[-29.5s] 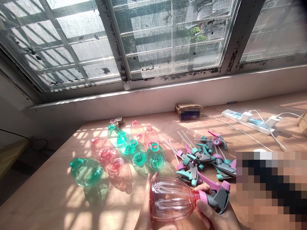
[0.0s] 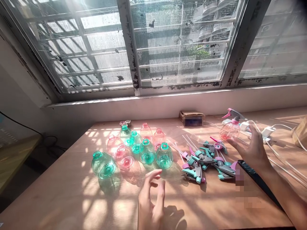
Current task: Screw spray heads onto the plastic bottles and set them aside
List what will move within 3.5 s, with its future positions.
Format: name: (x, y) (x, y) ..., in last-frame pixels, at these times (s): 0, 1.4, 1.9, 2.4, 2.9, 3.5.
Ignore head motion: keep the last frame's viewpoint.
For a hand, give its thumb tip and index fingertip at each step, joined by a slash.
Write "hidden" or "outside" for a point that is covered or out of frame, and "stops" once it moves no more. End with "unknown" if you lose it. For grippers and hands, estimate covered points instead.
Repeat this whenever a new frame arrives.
green plastic bottle: (164, 157) (166, 175) (168, 178) (165, 179) (174, 188) (182, 191)
teal and gray spray head: (194, 173) (216, 167) (225, 177) (225, 182) (229, 184) (218, 185)
left hand: (161, 175)/(158, 167) (168, 179)/(152, 169) (168, 180)/(156, 171) (162, 178)/(147, 169) (162, 180)/(154, 168) (172, 181)/(169, 173)
right hand: (226, 139)/(247, 126) (221, 173)/(220, 169) (229, 172)/(230, 172) (227, 173)/(225, 170) (230, 174)/(227, 170) (211, 182)/(208, 185)

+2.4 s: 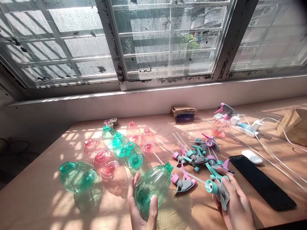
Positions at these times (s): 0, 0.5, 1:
green plastic bottle: (153, 189) (163, 198) (172, 202)
teal and gray spray head: (219, 189) (224, 193) (213, 199)
left hand: (149, 189)/(133, 177) (149, 191)/(142, 174) (160, 193)/(158, 179)
right hand: (220, 175)/(217, 169) (223, 175)/(219, 169) (204, 188)/(200, 190)

